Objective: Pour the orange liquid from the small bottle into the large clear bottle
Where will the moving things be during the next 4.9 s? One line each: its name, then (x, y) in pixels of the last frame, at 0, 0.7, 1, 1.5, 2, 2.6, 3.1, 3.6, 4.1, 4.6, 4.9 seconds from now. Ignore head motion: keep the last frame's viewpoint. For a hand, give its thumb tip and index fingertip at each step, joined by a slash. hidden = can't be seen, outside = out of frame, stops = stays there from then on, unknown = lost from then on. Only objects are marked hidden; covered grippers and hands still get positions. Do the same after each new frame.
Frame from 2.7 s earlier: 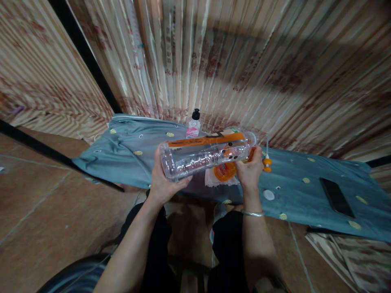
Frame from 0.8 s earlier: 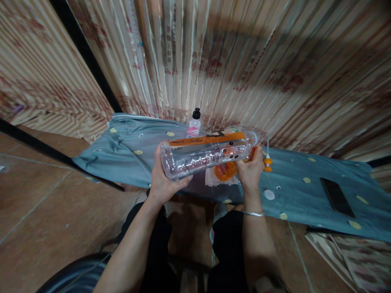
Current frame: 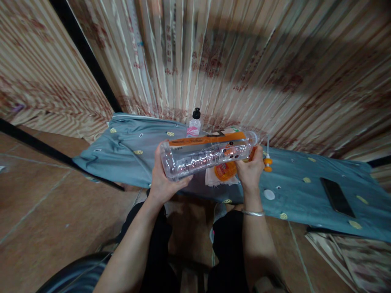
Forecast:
left hand: (192, 175)/(173, 149) (192, 175)/(171, 144) (193, 174)/(170, 143) (190, 173)/(167, 143) stops

